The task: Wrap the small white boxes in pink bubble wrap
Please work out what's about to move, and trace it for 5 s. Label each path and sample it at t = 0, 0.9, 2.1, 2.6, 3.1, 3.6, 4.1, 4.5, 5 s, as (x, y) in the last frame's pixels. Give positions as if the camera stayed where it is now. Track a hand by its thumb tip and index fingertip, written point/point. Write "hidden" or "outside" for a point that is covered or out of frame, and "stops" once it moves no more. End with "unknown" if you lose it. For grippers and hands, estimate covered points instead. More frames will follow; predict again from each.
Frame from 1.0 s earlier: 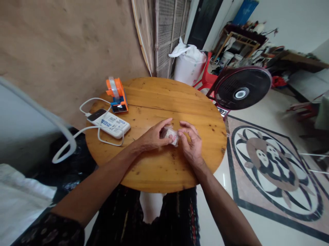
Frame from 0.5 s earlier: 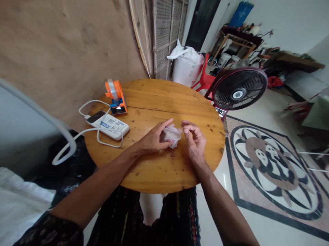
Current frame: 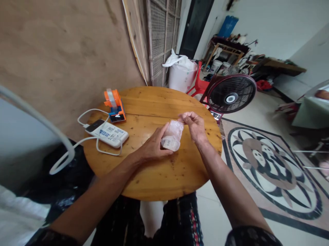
pink bubble wrap sheet: (173, 135) (173, 133) (174, 137) (175, 134) (176, 131) (177, 131) (173, 125) stops
small white box with red logo: (170, 143) (172, 145) (173, 144) (170, 141) (171, 139) (172, 138) (171, 133) stops
left hand: (172, 152)/(169, 123) (173, 154)/(172, 143) (168, 125)/(170, 118) (166, 121)/(167, 115) (166, 118)/(165, 116) (163, 121)/(162, 123) (156, 115)/(154, 116) (163, 116)/(159, 108) (159, 110)/(157, 117)
right hand: (182, 115)/(182, 118) (180, 109)/(180, 111) (178, 120)/(184, 123) (185, 121)/(185, 124) (187, 118)/(190, 123) (187, 114)/(190, 122) (190, 114)/(192, 121) (188, 111)/(187, 113) (193, 111)/(194, 116)

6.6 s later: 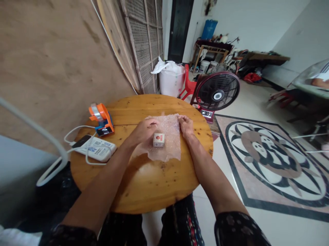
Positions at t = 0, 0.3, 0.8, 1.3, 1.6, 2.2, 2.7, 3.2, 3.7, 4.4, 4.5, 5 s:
left hand: (157, 126)/(160, 127) (156, 129)/(160, 131) (158, 127)/(159, 135) (156, 126)/(158, 134) (152, 128)/(156, 127) (152, 131)/(153, 126) (151, 131)/(152, 125) (151, 131)/(151, 125) (151, 130)/(151, 125) (152, 130)/(151, 124) (152, 130)/(152, 125) (152, 131)/(152, 128)
right hand: (178, 116)/(178, 119) (178, 116)/(178, 116) (167, 123)/(161, 120) (169, 127)/(168, 124) (170, 127)/(168, 123) (171, 127)/(169, 122) (171, 127)/(169, 122) (172, 127)/(170, 122) (171, 126)/(171, 121) (174, 126)/(172, 120) (173, 126)/(171, 121) (172, 127)/(170, 126)

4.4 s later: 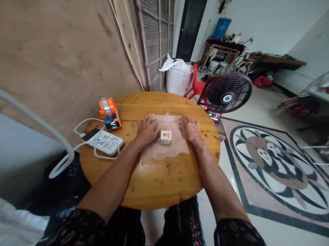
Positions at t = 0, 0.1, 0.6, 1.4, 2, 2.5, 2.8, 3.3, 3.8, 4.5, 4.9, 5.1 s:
pink bubble wrap sheet: (166, 137) (165, 139) (165, 138) (164, 137) (165, 137) (164, 138) (164, 139) (164, 138) (163, 137) (164, 137) (163, 138) (160, 141)
small white box with red logo: (166, 137) (166, 137) (166, 137) (166, 137) (166, 137) (165, 136) (167, 136) (198, 135) stops
left hand: (159, 128)/(158, 122) (159, 128)/(159, 123) (159, 129)/(159, 126) (162, 124)/(164, 122) (166, 129)/(168, 128) (166, 124)/(170, 129) (164, 122)/(170, 126) unknown
right hand: (181, 125)/(179, 119) (181, 125)/(178, 120) (179, 127)/(177, 126) (179, 127)/(178, 126) (177, 127)/(174, 125) (168, 140)/(165, 130) (171, 140)/(166, 133) (200, 137)/(201, 129) (171, 138)/(164, 125) (173, 143)/(173, 133) (174, 140)/(174, 134) (171, 140)/(173, 134)

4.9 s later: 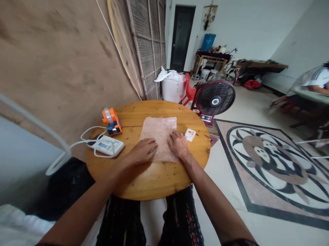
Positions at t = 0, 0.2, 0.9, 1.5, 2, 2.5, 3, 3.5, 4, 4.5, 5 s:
small white box with red logo: (190, 135) (190, 135) (190, 135) (190, 135) (190, 135) (190, 135) (190, 135) (191, 132) (160, 134) (157, 137) (157, 138)
left hand: (153, 151)/(158, 147) (148, 158)/(152, 152) (145, 156)/(148, 152) (157, 149)/(158, 141) (156, 153)/(158, 140) (157, 153)/(158, 139) (157, 153)/(158, 139) (157, 154)/(158, 136) (158, 154)/(155, 128) (154, 149)/(155, 128) (150, 147)/(153, 127)
right hand: (169, 140)/(169, 136) (167, 141)/(168, 135) (168, 139)/(169, 136) (166, 141)/(166, 135) (168, 142)/(167, 136) (167, 154)/(163, 145) (195, 150)/(191, 147) (188, 135)/(192, 128) (159, 139)/(161, 131) (160, 144)/(159, 131) (159, 144)/(159, 133)

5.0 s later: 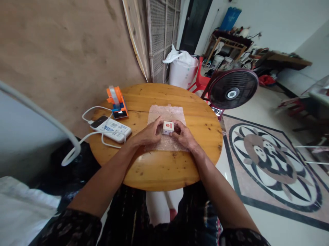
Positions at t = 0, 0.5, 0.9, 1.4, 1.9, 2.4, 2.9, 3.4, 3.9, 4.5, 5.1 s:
pink bubble wrap sheet: (168, 128) (168, 128) (168, 128) (167, 129) (168, 124) (166, 121) (166, 124) (166, 122) (168, 121) (170, 123) (170, 120)
left hand: (160, 137)/(164, 115) (157, 135)/(166, 120) (163, 135)/(169, 121) (163, 133)/(169, 123) (166, 132)/(170, 123) (167, 131)/(171, 125) (165, 130)/(168, 125) (165, 124)/(164, 117) (165, 124)/(162, 125) (166, 126)/(163, 127) (167, 126)/(164, 127)
right hand: (170, 135)/(170, 123) (168, 134)/(170, 123) (169, 134)/(169, 122) (173, 151)/(172, 149) (174, 141)/(171, 141) (173, 134)/(169, 134) (174, 140)/(172, 142) (170, 122)/(169, 125) (174, 127)/(175, 124) (184, 129)/(181, 122) (171, 128)/(169, 129)

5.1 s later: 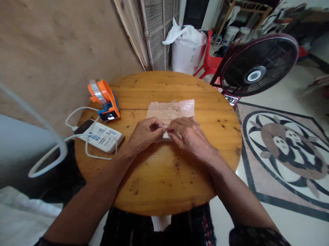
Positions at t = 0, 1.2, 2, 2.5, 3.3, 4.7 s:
pink bubble wrap sheet: (171, 120) (170, 124) (169, 125) (178, 123) (180, 120) (180, 125)
left hand: (166, 129)/(163, 130) (155, 130)/(148, 129) (151, 134)/(149, 132) (165, 129)/(165, 131) (165, 136)/(169, 140) (170, 135)/(174, 135)
right hand: (171, 132)/(168, 134) (171, 133)/(170, 134) (171, 133)/(170, 133) (171, 132)/(170, 133) (174, 132)/(168, 120) (188, 135)/(199, 129)

